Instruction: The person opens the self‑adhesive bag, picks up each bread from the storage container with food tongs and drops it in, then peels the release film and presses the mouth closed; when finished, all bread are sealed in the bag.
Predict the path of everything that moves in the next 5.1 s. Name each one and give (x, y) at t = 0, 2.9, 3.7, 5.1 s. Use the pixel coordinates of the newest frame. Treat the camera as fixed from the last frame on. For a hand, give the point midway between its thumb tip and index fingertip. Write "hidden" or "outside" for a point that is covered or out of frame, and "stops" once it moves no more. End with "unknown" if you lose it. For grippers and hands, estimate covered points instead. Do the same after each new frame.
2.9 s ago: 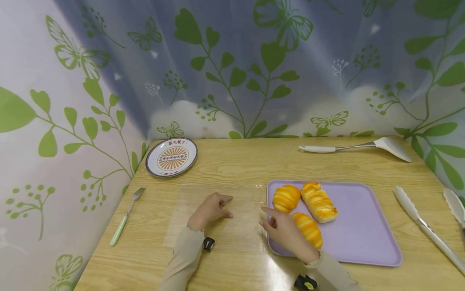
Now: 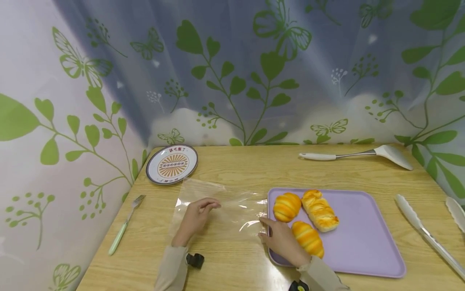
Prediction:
white-tipped metal food tongs: (442, 238) (424, 221) (373, 218) (378, 215)
left hand: (220, 201) (216, 190) stops
right hand: (258, 223) (423, 225) (379, 218) (387, 212)

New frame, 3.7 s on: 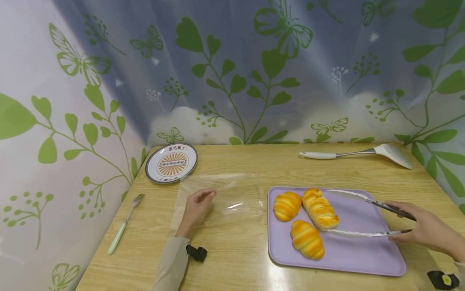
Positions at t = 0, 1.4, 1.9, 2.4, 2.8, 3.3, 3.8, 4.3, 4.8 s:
white-tipped metal food tongs: (373, 217) (379, 214) (364, 206) (360, 206) (348, 200) (303, 199) (299, 199) (296, 199) (278, 203)
long rectangular glazed bread: (320, 209) (320, 210) (318, 208) (318, 204) (305, 190) (265, 197) (261, 197) (260, 199) (246, 204)
right hand: (379, 217) (387, 211) (363, 202) (364, 204) (352, 199) (312, 197) (306, 195) (304, 196) (288, 199)

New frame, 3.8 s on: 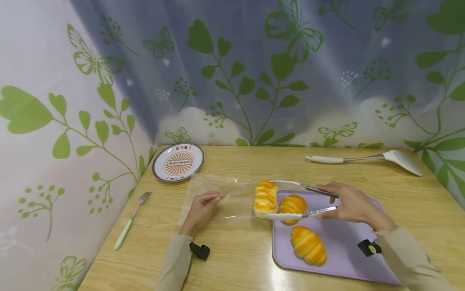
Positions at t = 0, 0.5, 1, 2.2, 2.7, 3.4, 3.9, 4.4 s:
white-tipped metal food tongs: (305, 201) (303, 202) (284, 205) (277, 207) (276, 205) (273, 204) (268, 202) (262, 200)
long rectangular glazed bread: (266, 199) (265, 201) (251, 205) (243, 206) (241, 205) (237, 202) (236, 201) (228, 199)
left hand: (223, 194) (224, 194) (229, 194) (231, 195) (232, 190) (235, 192) (228, 192) (230, 191)
right hand: (312, 199) (311, 199) (294, 202) (287, 206) (285, 202) (282, 201) (278, 199) (272, 198)

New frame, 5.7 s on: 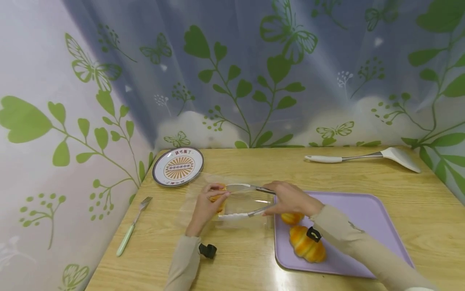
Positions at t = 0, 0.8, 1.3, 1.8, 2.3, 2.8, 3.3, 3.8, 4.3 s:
white-tipped metal food tongs: (252, 200) (242, 202) (234, 200) (240, 199) (279, 199) (322, 208) (329, 217) (322, 212) (286, 205)
long rectangular glazed bread: (219, 201) (215, 199) (205, 199) stops
small round striped croissant: (292, 215) (292, 215) (292, 215) (292, 215) (292, 215) (292, 215) (294, 209) (287, 204) (255, 206)
right hand: (262, 197) (251, 198) (245, 195) (249, 195) (289, 198) (331, 210) (338, 220) (331, 216) (297, 205)

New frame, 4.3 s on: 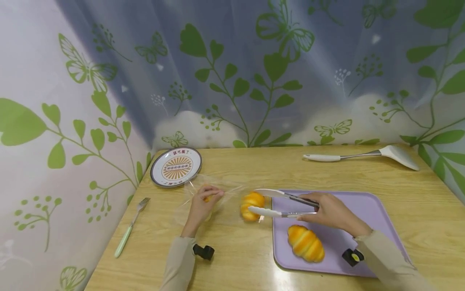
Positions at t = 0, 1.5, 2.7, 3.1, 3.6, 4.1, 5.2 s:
white-tipped metal food tongs: (284, 205) (266, 195) (257, 197) (278, 198) (322, 222) (334, 226) (333, 215)
small round striped croissant: (253, 206) (234, 202) (224, 205) stops
large striped croissant: (306, 243) (306, 243) (306, 243) (306, 243) (306, 243) (302, 230) (291, 212)
right hand: (295, 205) (277, 191) (266, 194) (288, 196) (333, 218) (345, 224) (343, 214)

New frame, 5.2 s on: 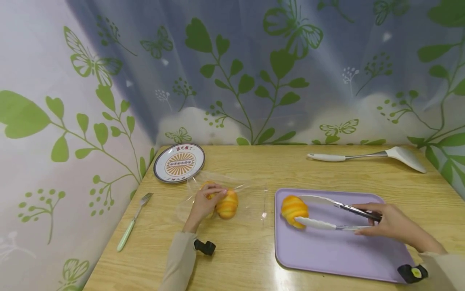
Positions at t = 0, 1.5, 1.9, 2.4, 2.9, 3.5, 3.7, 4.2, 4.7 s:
white-tipped metal food tongs: (337, 216) (285, 204) (283, 203) (291, 201) (281, 200) (299, 201) (296, 202) (283, 203) (304, 202)
large striped croissant: (294, 212) (253, 202) (252, 201) (259, 198) (255, 198) (260, 200) (259, 201) (248, 200) (249, 200)
right hand: (347, 215) (297, 205) (294, 206) (302, 201) (292, 202) (308, 201) (306, 201) (296, 205) (314, 204)

